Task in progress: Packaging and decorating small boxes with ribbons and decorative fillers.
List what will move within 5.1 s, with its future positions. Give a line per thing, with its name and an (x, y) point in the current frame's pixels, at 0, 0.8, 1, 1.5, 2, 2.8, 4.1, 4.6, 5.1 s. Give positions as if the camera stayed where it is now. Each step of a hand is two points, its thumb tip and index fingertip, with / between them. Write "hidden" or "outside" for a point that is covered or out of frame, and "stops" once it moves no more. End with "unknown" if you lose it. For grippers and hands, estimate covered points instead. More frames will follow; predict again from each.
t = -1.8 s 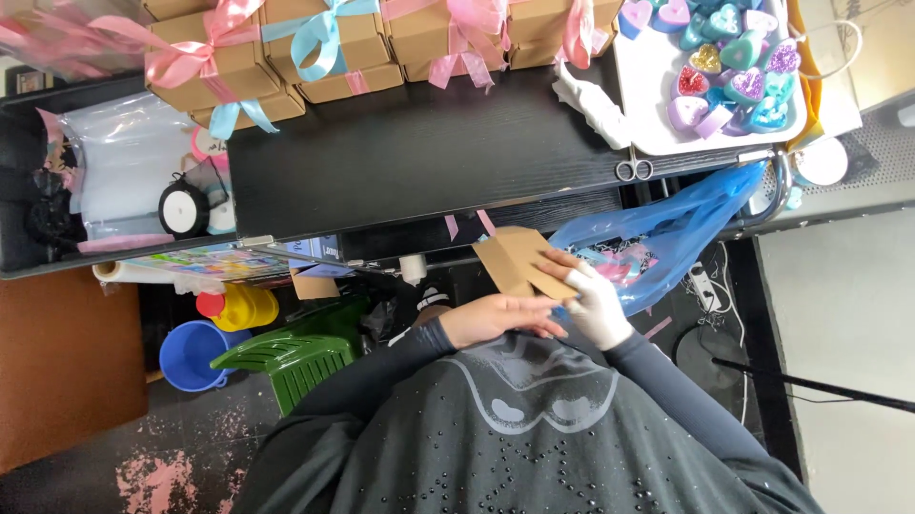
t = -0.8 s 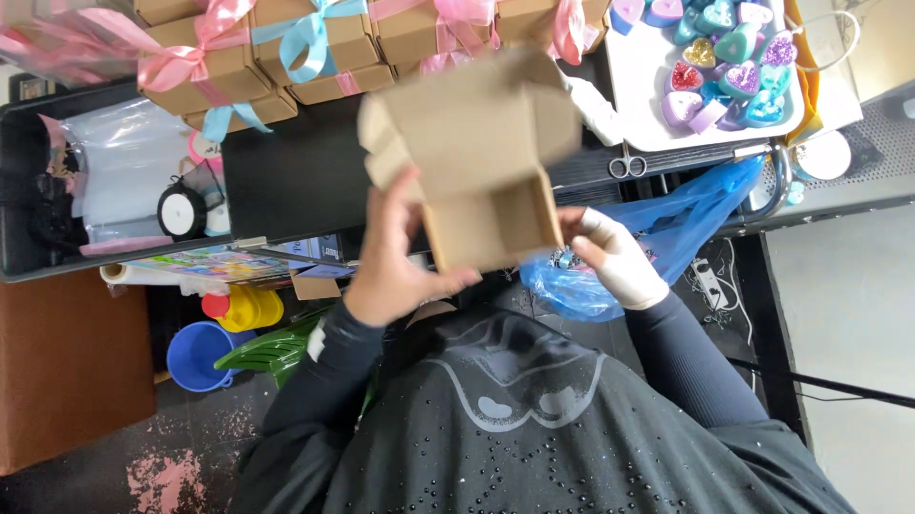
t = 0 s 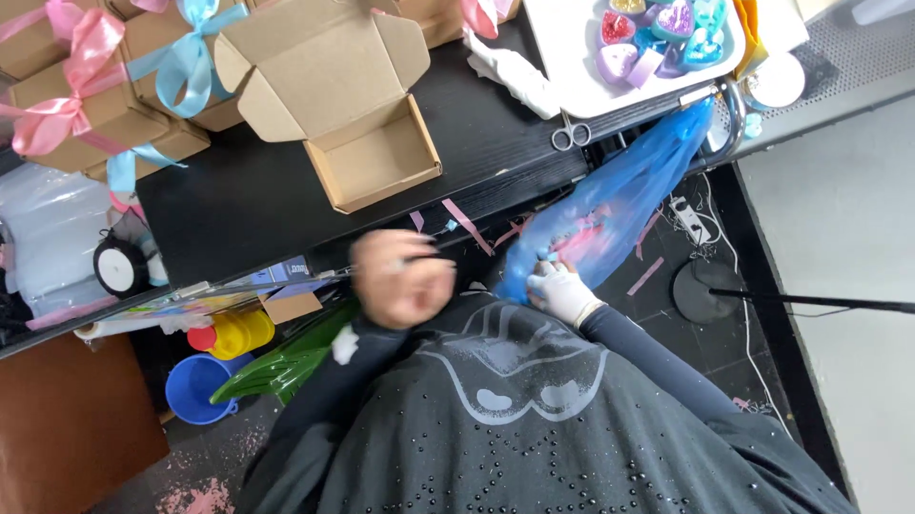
bunch of black and white shredded paper: hidden hidden hidden (531, 214) (525, 219) (540, 223) (559, 236) (546, 231) (595, 230)
blue plastic bag: (608, 214) (592, 203) (579, 194) (588, 191) (592, 196) (595, 196) (589, 184) (582, 187) (583, 193)
left hand: (446, 263)/(441, 268) (490, 257)/(500, 230) (481, 255)/(492, 225) (476, 247)/(487, 217) (517, 273)/(487, 222) (494, 265)/(482, 252) (491, 262)/(483, 254) (490, 262)/(486, 252) (483, 249)/(481, 251)
right hand: (534, 299)/(535, 286) (516, 245)/(506, 234) (511, 240)/(499, 227) (547, 220)/(540, 205) (527, 229)/(514, 212) (557, 218)/(537, 207) (554, 246)/(544, 225) (574, 228)/(559, 216) (627, 224)/(605, 213)

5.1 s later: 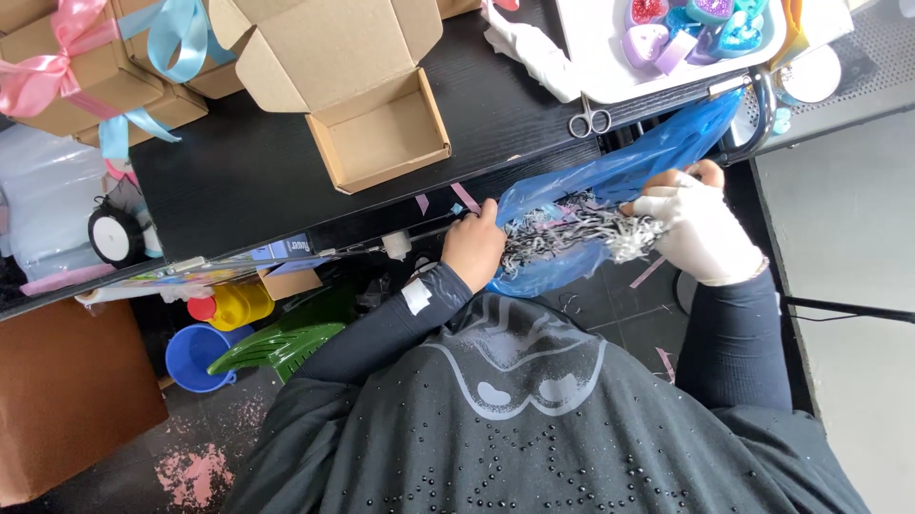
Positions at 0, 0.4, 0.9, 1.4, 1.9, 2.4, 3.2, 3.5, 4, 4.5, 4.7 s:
bunch of black and white shredded paper: (615, 231) (548, 242) (653, 216) (633, 275) (640, 235) (460, 272) (335, 209) (279, 181) (344, 175) (350, 146) (352, 135)
blue plastic bag: (608, 193) (627, 189) (611, 199) (613, 203) (630, 182) stops
left hand: (495, 241)/(492, 243) (533, 268)/(527, 208) (509, 247)/(511, 243) (524, 245)/(513, 201) (534, 245)/(545, 216) (432, 232)/(493, 216) (285, 170)/(246, 129) (193, 157)/(250, 73) (264, 129)/(342, 79) (353, 163)/(393, 128) (261, 109)/(307, 30)
right hand: (649, 228)/(628, 215) (562, 248)/(551, 230) (657, 203)/(656, 199) (653, 259)/(618, 233) (650, 224)/(637, 189) (469, 264)/(464, 226) (299, 225)/(243, 199) (303, 264)/(269, 206) (372, 190)/(326, 139) (361, 172)/(305, 110) (372, 230)/(326, 191)

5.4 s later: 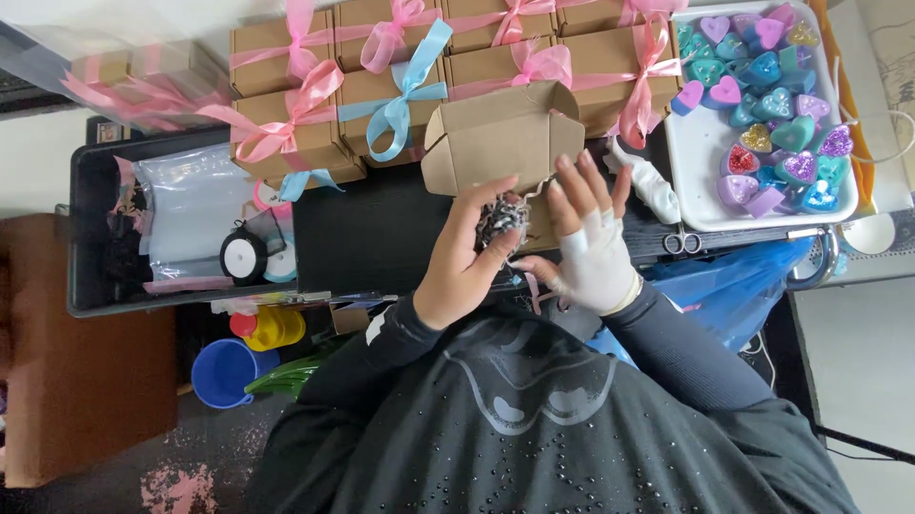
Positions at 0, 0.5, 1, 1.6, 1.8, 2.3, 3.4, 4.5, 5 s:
bunch of black and white shredded paper: (502, 223) (519, 219) (506, 206) (522, 217) (517, 219) (529, 227) (517, 233) (513, 233) (519, 226)
left hand: (515, 235)/(511, 183) (518, 266)/(504, 195) (512, 269)/(502, 234) (520, 286)/(514, 240) (517, 288)/(501, 252) (515, 271)/(509, 239) (507, 284)/(485, 260) (516, 279)/(497, 238) (501, 274)/(488, 236)
right hand: (518, 263)/(545, 189) (550, 269)/(565, 233) (524, 278)/(513, 235) (542, 276)/(544, 239) (536, 286)/(533, 254) (552, 273)/(558, 234) (546, 280)/(557, 249) (522, 295)/(520, 231) (546, 278)/(558, 233)

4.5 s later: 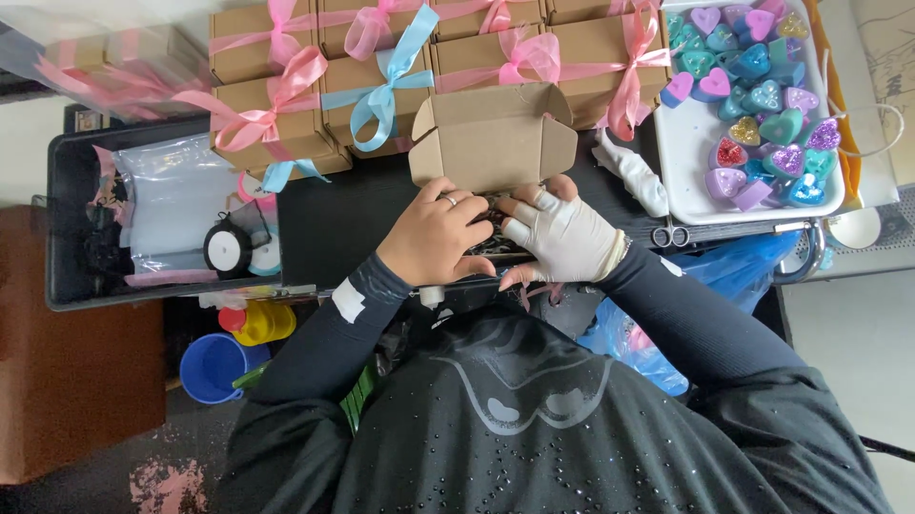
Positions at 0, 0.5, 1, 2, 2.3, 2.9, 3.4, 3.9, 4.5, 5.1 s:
bunch of black and white shredded paper: (495, 226) (501, 220) (492, 223) (474, 203) stops
purple and teal glitter heart: (781, 126) (781, 126) (781, 126) (781, 126) (781, 126) (662, 188) (571, 236) (548, 224) stops
red glitter heart: (731, 153) (731, 153) (731, 153) (731, 153) (731, 153) (731, 153) (731, 153) (731, 153) (726, 166) (609, 217)
left hand: (499, 272)/(481, 231) (484, 267)/(471, 229) (484, 272)/(463, 246) (500, 249)/(492, 234) (532, 269)/(529, 252) (538, 277)/(537, 254) (534, 275)/(534, 254) (535, 275)/(536, 252) (535, 280)/(536, 256) (546, 257)/(538, 223)
right hand: (506, 289)/(505, 224) (529, 272)/(541, 226) (522, 266)/(530, 242) (576, 258)/(593, 237) (775, 168)/(795, 160) (763, 160)/(788, 145) (578, 253)/(577, 237) (596, 228)/(604, 217) (726, 164)/(748, 170) (624, 222)/(626, 217)

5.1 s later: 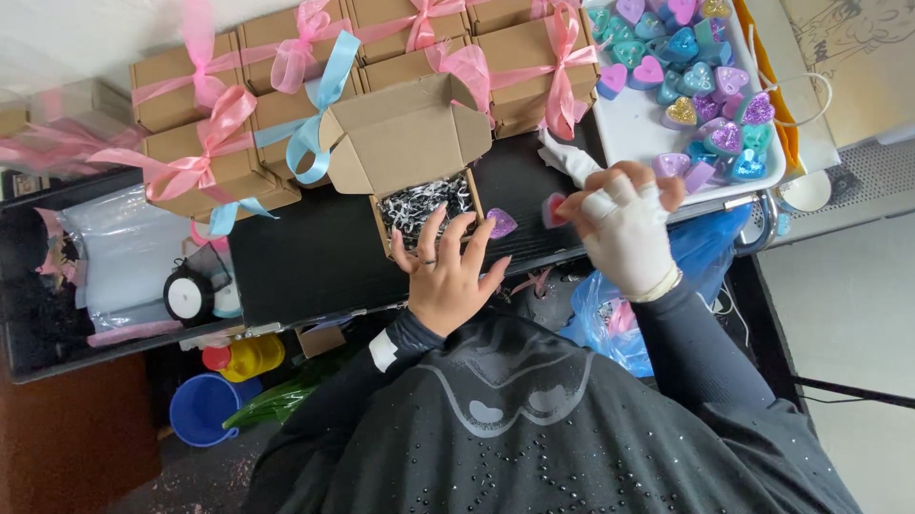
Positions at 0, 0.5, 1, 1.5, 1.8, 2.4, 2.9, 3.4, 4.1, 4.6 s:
purple and teal glitter heart: (499, 223) (499, 223) (475, 261) (446, 285) (436, 272) (475, 288) (460, 291) (390, 306) (351, 281) (342, 274)
red glitter heart: (555, 210) (530, 234) (530, 234) (530, 234) (530, 234) (530, 234) (530, 234) (530, 234) (530, 234) (520, 228)
white wiping cloth: (569, 158) (569, 158) (549, 163) (432, 296) (452, 312) (471, 335) (470, 338) (489, 279) (546, 255) (538, 256)
left hand: (504, 256)/(490, 224) (504, 239)/(484, 213) (484, 280)/(471, 236) (479, 289)/(453, 232) (459, 291)/(437, 245) (481, 312)/(480, 264) (466, 319)/(452, 273) (388, 332)/(394, 276) (349, 301)/(350, 254) (345, 289)/(340, 251)
right hand: (573, 211)/(574, 207) (551, 212)/(544, 197) (569, 176)/(567, 165) (472, 291)/(456, 262) (497, 304)/(481, 286) (499, 299)/(464, 280) (486, 298)/(464, 303) (519, 269)/(504, 261) (532, 261)/(573, 219) (518, 251)/(534, 218)

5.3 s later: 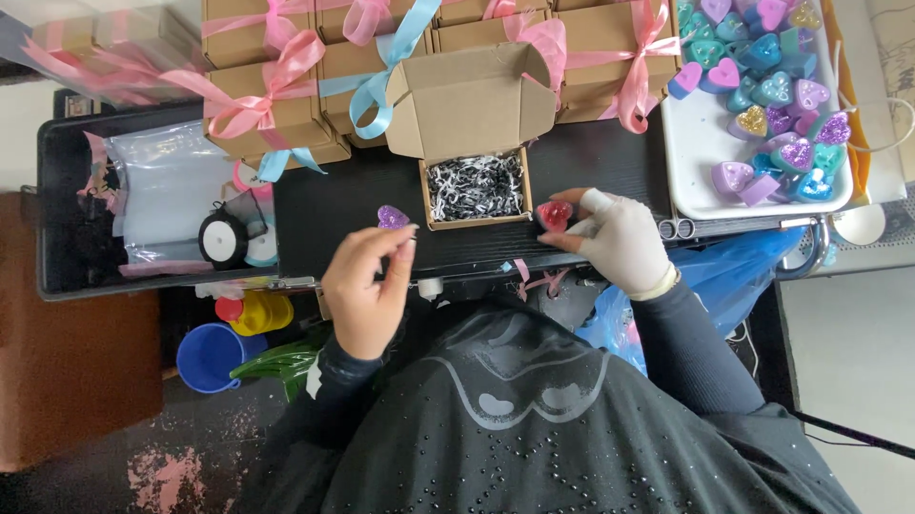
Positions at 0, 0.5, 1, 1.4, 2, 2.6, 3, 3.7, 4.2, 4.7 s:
red glitter heart: (553, 216) (517, 299) (508, 277) (506, 269) (508, 280) (522, 273) (413, 257) (380, 240) (392, 240) (392, 240)
white wiping cloth: (583, 228) (558, 277) (528, 286) (542, 261) (549, 257) (555, 309) (577, 261) (644, 139) (658, 126) (660, 124)
left hand: (415, 246)/(409, 222) (502, 304)/(526, 263) (501, 296)/(495, 215) (508, 294)/(509, 233) (515, 307)/(510, 253) (531, 294)/(529, 247) (431, 275)/(409, 236) (383, 259)/(359, 229) (273, 242)/(245, 214) (204, 217)/(203, 222)
right hand: (545, 242)/(559, 202) (548, 326)/(525, 255) (525, 286)/(500, 258) (518, 288)/(521, 256) (555, 229)/(529, 229) (546, 259)/(520, 278) (579, 239)/(568, 243) (638, 184)/(637, 170) (661, 182)/(658, 168) (660, 176)/(660, 165)

